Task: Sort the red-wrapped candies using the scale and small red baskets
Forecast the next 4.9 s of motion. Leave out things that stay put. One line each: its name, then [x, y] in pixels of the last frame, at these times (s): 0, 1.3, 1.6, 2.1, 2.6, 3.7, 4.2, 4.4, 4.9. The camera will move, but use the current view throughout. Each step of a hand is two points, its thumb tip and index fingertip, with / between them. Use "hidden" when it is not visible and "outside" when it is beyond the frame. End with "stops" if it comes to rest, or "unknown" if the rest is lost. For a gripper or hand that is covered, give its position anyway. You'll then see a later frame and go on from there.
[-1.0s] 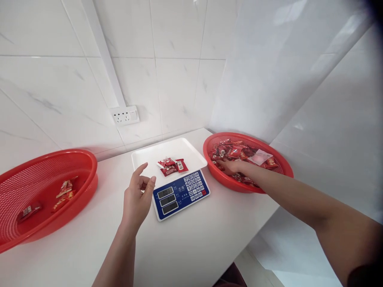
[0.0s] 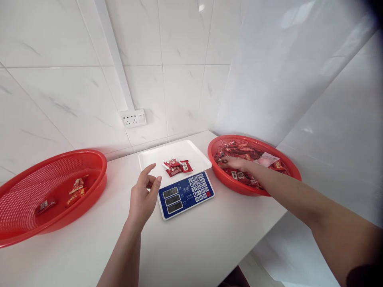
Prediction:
small red and white candy: hidden [189, 180] [172, 177] [161, 175] stops
small orange-red candy: hidden [199, 191] [183, 190] [188, 175] [181, 171] [184, 171] [184, 171] [184, 171] hidden
flat red candy packet: hidden [218, 197] [206, 197] [206, 184] [198, 182] [214, 213] [190, 192] [175, 172] [180, 175]
left hand: [160, 177]/[155, 166] [194, 198]/[183, 170] [180, 184]/[175, 171] [161, 179]/[159, 171] [161, 180]/[156, 168] [202, 217]/[193, 211] [186, 194]/[187, 200] [171, 179]/[172, 181] [177, 182]/[173, 180]
right hand: [218, 169]/[216, 165] [189, 178]/[194, 184] [177, 182]/[180, 181] [185, 166]/[188, 170] [181, 164]/[182, 166] [209, 185]/[207, 191] unknown

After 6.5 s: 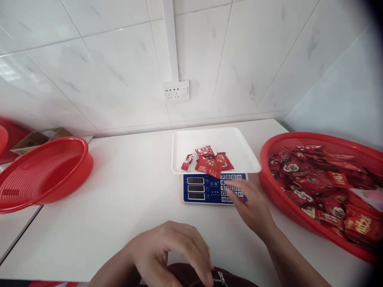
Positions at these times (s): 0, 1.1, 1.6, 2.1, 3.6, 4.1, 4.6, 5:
small red plastic basket: [45, 174] [45, 174] [94, 162] [128, 158] stops
bunch of dark red and white candies: [211, 155] [211, 155] [211, 155] [211, 155] [211, 156] [216, 155] [205, 150] [192, 148]
flat red candy packet: [208, 166] [208, 166] [210, 160] [207, 161] hidden [147, 157] stops
left hand: outside [116, 161]/[104, 153] [145, 169]/[139, 156] [186, 175]/[185, 158] [161, 147]/[160, 135] [210, 165]/[215, 150] [209, 151]/[207, 144] [200, 152]/[196, 140]
right hand: [228, 190]/[223, 185] [225, 168]/[225, 157] [214, 166]/[213, 155] [217, 163]/[211, 154] [224, 161]/[224, 152] [218, 160]/[216, 150] [209, 153]/[207, 147] [192, 162]/[198, 149]

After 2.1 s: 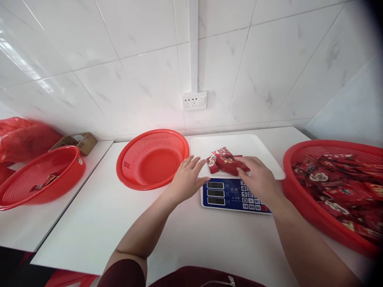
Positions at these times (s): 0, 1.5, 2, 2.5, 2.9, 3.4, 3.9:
bunch of dark red and white candies: [224, 155] [230, 161] [235, 160] [224, 154] [214, 151] [168, 150] [159, 166]
flat red candy packet: [229, 165] hidden [166, 160] stops
left hand: [209, 177]/[207, 161] [185, 150]/[182, 139] [231, 169]/[235, 155] [231, 155]/[228, 148] [226, 155]/[219, 144] [176, 154]/[169, 142] [192, 147]/[183, 129]
right hand: [239, 167]/[232, 158] [247, 165]/[245, 157] [239, 164]/[236, 155] [230, 157]/[228, 151] [217, 164]/[223, 152] [207, 186]/[205, 166] [314, 191]/[299, 178]

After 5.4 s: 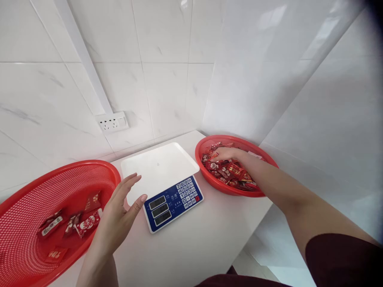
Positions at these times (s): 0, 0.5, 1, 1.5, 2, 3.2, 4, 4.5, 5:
bunch of bright red candy packets: hidden [232, 166] [168, 172] [162, 174] [161, 180] [162, 176] stops
dark red packet with white label: hidden hidden hidden hidden hidden hidden hidden [192, 157] [160, 167]
left hand: [144, 195]/[139, 177] [148, 194]/[144, 177] [154, 190]/[149, 171] [132, 183]/[122, 169] [155, 194]/[152, 177] [149, 186]/[145, 175] [146, 187]/[142, 176] [147, 188]/[145, 178] [142, 189]/[141, 178]
right hand: [210, 161]/[217, 160] [227, 173]/[233, 176] [173, 184]/[170, 183] [162, 167]/[160, 160] [165, 182]/[162, 176] [226, 182]/[223, 177] [218, 163]/[212, 160] [199, 152]/[198, 151] [164, 161]/[165, 158]

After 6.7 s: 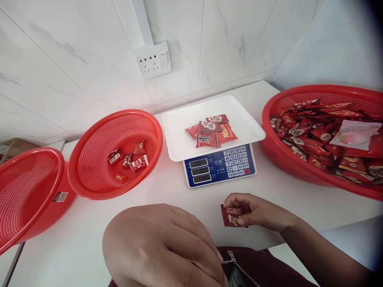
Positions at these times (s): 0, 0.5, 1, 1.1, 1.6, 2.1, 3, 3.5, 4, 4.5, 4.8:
dark red packet with white label: [213, 122] [213, 122] [213, 122] [213, 122] [213, 122] [213, 122] [205, 120] [279, 178] hidden hidden hidden
dark red packet with white label: [232, 216] [244, 131] [223, 125] stops
right hand: [237, 223]/[226, 211] [247, 134]/[242, 125] [257, 143]/[249, 140] [260, 154]/[252, 150] [263, 167]/[256, 161] [213, 215]/[210, 216] [213, 212]/[205, 214] [288, 178]/[282, 154] [297, 146]/[287, 145] [314, 117]/[306, 118] [292, 160]/[268, 145]

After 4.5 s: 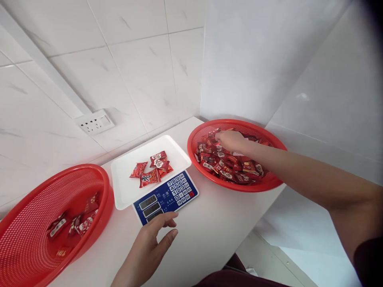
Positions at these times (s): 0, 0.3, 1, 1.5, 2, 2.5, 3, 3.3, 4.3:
small red candy with yellow print: hidden hidden hidden hidden [206, 153] [211, 149] [147, 172] stops
left hand: [176, 228]/[180, 215] [172, 230]/[175, 217] [173, 232]/[177, 219] [174, 235]/[178, 220] [171, 235]/[174, 221] [171, 232]/[176, 218] [161, 248]/[166, 228] [156, 262]/[163, 243] [161, 233]/[166, 228]
right hand: [218, 143]/[216, 144] [217, 177]/[202, 169] [214, 174]/[202, 168] [210, 169]/[206, 169] [206, 158]/[210, 159] [213, 155]/[212, 154] [158, 166]/[153, 156] [190, 209]/[184, 206] [179, 264]/[171, 265]

